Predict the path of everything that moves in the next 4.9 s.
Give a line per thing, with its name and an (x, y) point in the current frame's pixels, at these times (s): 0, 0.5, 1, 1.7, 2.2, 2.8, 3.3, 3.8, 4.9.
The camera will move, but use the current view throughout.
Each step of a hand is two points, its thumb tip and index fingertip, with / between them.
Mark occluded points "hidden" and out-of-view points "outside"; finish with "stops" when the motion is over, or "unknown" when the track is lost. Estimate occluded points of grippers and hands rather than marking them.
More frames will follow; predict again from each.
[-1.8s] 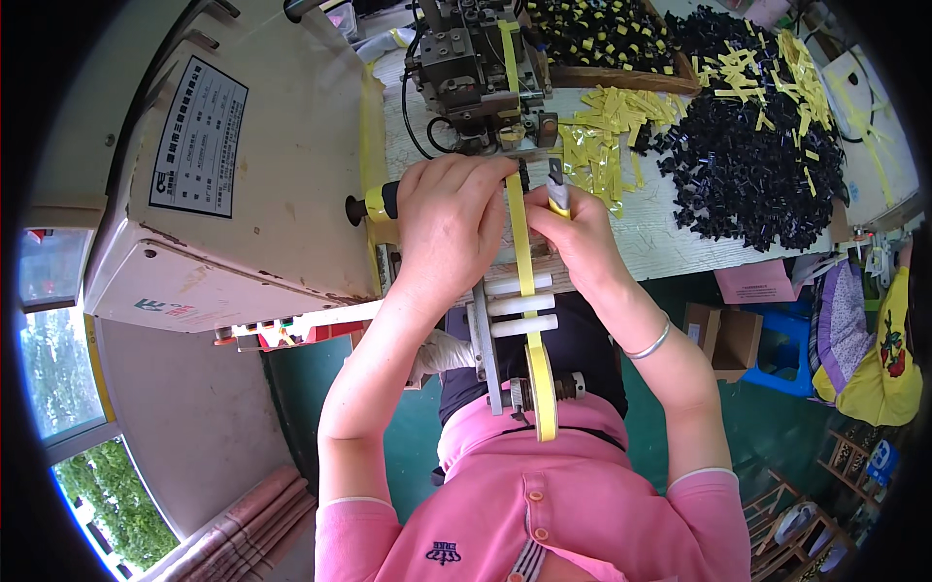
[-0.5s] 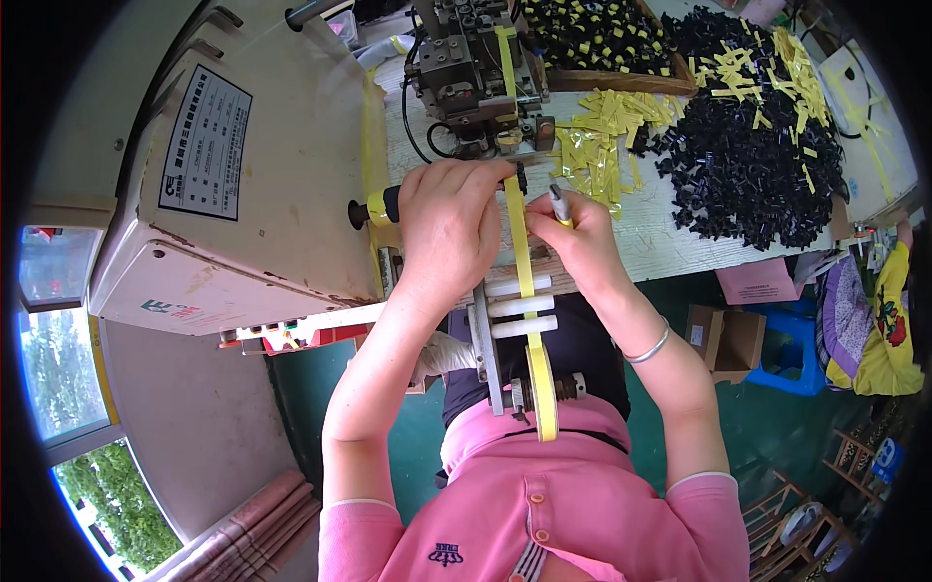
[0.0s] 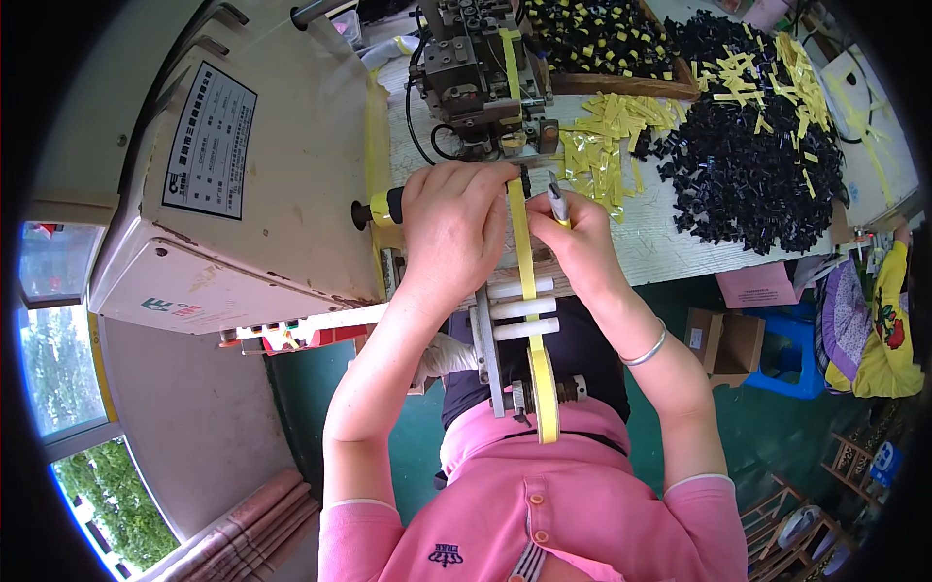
yellow utility knife: (559, 207) (575, 205) (576, 191) (577, 201) (578, 195) (555, 250) (554, 254) (555, 263) hidden
long yellow tape strip: (521, 236) (522, 236) (522, 239) (524, 238) (524, 256) stops
left hand: (493, 188)/(508, 173) (505, 175)/(501, 169) (509, 191)/(508, 175) (515, 185)/(506, 184) (521, 192)/(514, 179) (509, 193)/(503, 182) unknown
right hand: (523, 220)/(520, 216) (535, 214)/(531, 210) (545, 183)/(543, 190) (550, 190)/(549, 189) (549, 189)/(554, 180) (541, 220)/(535, 245) (537, 222)/(539, 249) (542, 205)/(530, 238) (568, 220)/(560, 200)

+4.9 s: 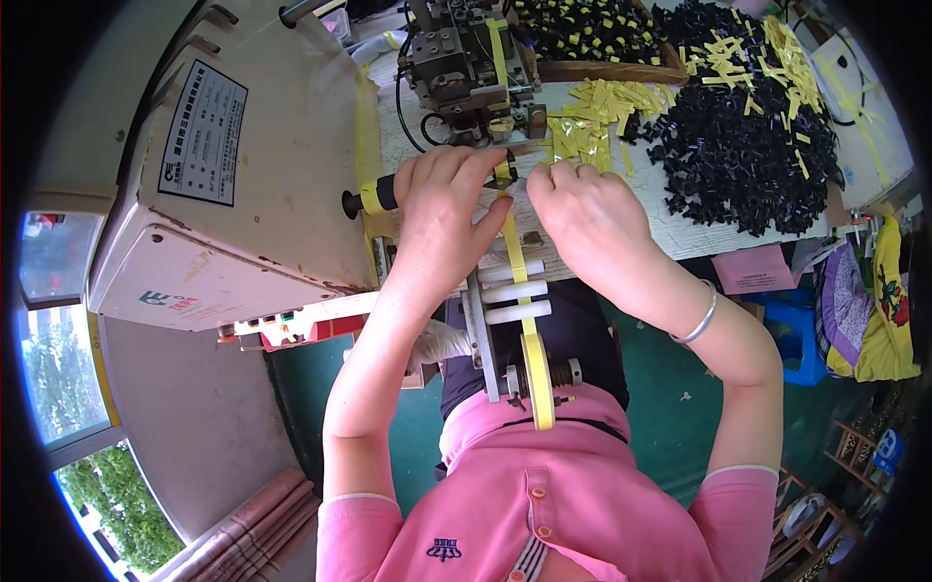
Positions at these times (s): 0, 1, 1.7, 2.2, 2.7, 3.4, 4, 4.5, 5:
yellow utility knife: hidden (547, 185) (624, 137) (571, 162) (552, 154) (538, 48) (587, 85) (581, 157) (579, 180)
left hand: (495, 203)/(499, 156) (460, 192)/(452, 164) (458, 188)/(453, 164) (512, 189)/(504, 153) (509, 178)/(503, 154) (498, 180)/(492, 163) (501, 176)/(495, 159) (498, 178)/(488, 166) (500, 178)/(490, 166)
right hand: (560, 203)/(552, 183) (547, 192)/(535, 162) (640, 142)/(640, 137) (534, 170)/(530, 167) (518, 163)/(518, 172) (514, 61)/(522, 68) (540, 89)/(538, 102) (545, 159)/(544, 169) (531, 183)/(524, 193)

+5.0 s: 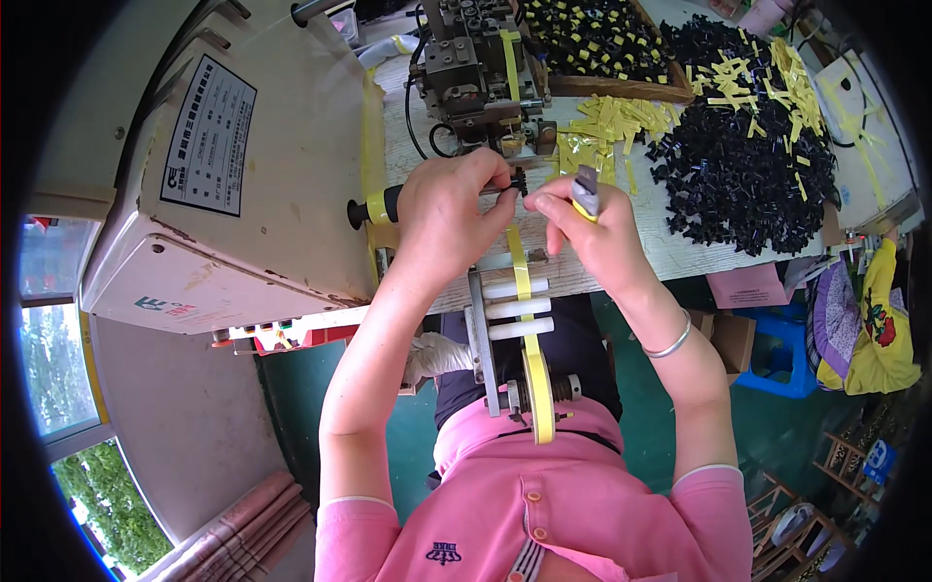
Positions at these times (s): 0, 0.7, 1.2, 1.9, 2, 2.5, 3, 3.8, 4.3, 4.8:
yellow utility knife: (585, 199) (565, 173) (574, 179) (567, 190) (569, 167) (570, 173) (563, 223) (563, 216) (575, 219) (618, 211)
left hand: (507, 193)/(498, 181) (510, 185)/(501, 180) (505, 188)/(502, 181) (506, 191)/(505, 183) (506, 191)/(505, 183) (513, 183)/(500, 178) (512, 183)/(499, 177) (501, 183)/(487, 176) (500, 200)/(499, 177) (499, 242)/(480, 255)
right hand: (538, 200)/(530, 210) (529, 169)/(531, 166) (543, 177)/(547, 178) (541, 181)/(553, 185) (542, 169)/(553, 175) (553, 184)/(562, 180) (536, 190)/(540, 220) (530, 181)/(535, 213) (563, 176)/(543, 200) (585, 201)/(579, 224)

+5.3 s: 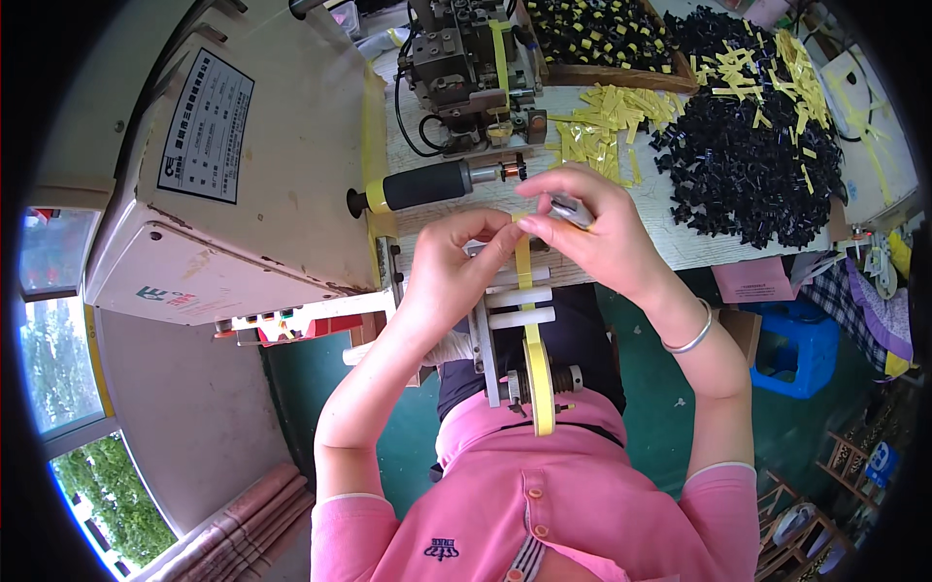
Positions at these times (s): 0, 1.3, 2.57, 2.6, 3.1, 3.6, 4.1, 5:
yellow utility knife: (572, 211) (542, 158) (539, 163) (537, 170) (540, 178) (542, 179) (562, 166) (582, 150)
left hand: (516, 231)/(511, 232) (498, 208)/(499, 200) (492, 233)/(490, 226) (492, 233)/(490, 226) (491, 217)/(486, 210) (498, 188)/(496, 177) (503, 183)/(502, 173) (507, 177)/(499, 175)
right hand: (531, 218)/(526, 192) (514, 159)/(518, 151) (499, 179)/(504, 172) (498, 181)/(503, 172) (512, 182)/(508, 174) (508, 176)/(509, 163) (516, 169)/(518, 163) (540, 153)/(546, 162)

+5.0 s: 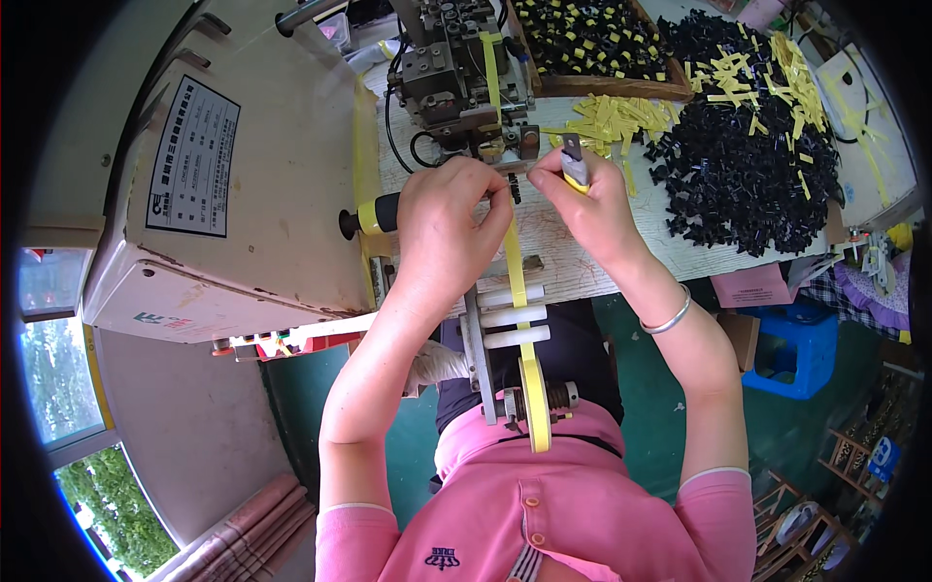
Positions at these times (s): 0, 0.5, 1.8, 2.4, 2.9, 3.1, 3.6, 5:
yellow utility knife: (575, 166) (572, 171) (572, 192) (553, 246) (543, 263) (531, 267) (520, 270) (624, 175)
long yellow tape strip: (514, 253) (513, 248) (514, 260) (513, 259) (514, 262) (510, 263) (504, 216) (504, 245)
left hand: (499, 196)/(491, 194) (499, 196)/(492, 189) (503, 198)/(499, 184) (499, 194)/(496, 190) (500, 187)/(493, 190) (504, 195)/(495, 188) (497, 195)/(495, 185) (476, 200)/(476, 189)
right hand: (533, 170)/(538, 178) (531, 174)/(537, 184) (551, 189)/(554, 176) (539, 227)/(530, 245) (520, 222)/(521, 247) (513, 223)/(515, 251) (502, 222)/(501, 244) (629, 192)/(637, 188)

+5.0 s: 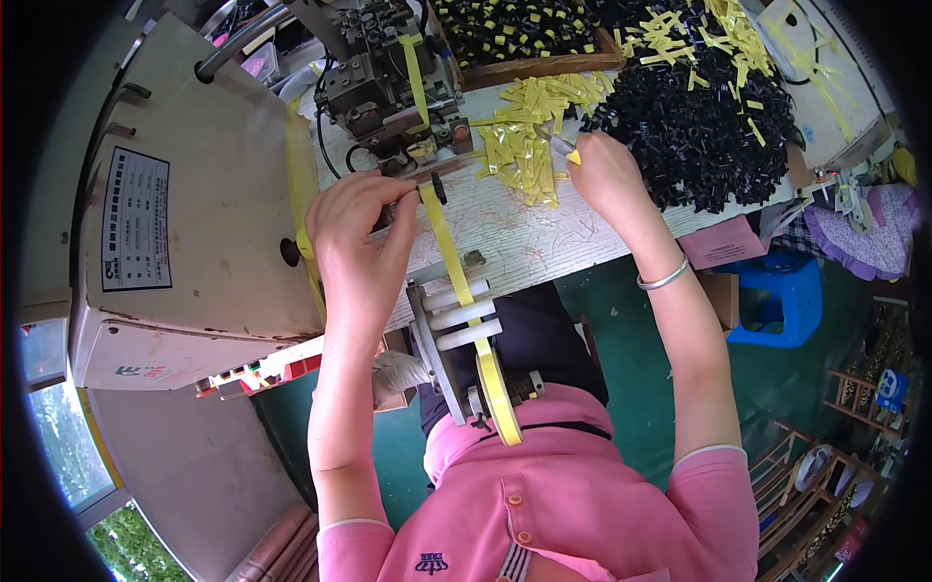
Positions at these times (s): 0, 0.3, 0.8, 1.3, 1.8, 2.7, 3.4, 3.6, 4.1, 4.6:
yellow utility knife: (565, 150) (559, 154) (568, 146) (561, 146) (583, 139) (559, 133) (543, 196) (540, 193) (534, 210) (502, 200)
long yellow tape strip: (443, 240) (443, 242) (445, 242) (446, 241) (447, 241) (461, 284) stops
short yellow tape piece: hidden hidden hidden hidden hidden (506, 168) (476, 217) (475, 218) (471, 219) (461, 216)
left hand: (407, 201)/(404, 190) (410, 203)/(405, 193) (414, 204)/(409, 195) (415, 204)/(412, 195) (415, 203)/(413, 193) (503, 192)/(498, 176) (464, 212)/(466, 209) (462, 209)/(464, 209) (454, 207)/(454, 206) (411, 202)/(423, 179)
right hand: (573, 166)/(581, 160) (576, 168)/(577, 162) (573, 158)/(583, 157) (579, 165)/(580, 163) (592, 152)/(590, 148) (507, 167)/(505, 165) (494, 221)/(488, 210) (490, 214)/(486, 216) (478, 234)/(479, 233) (465, 221)/(466, 222)

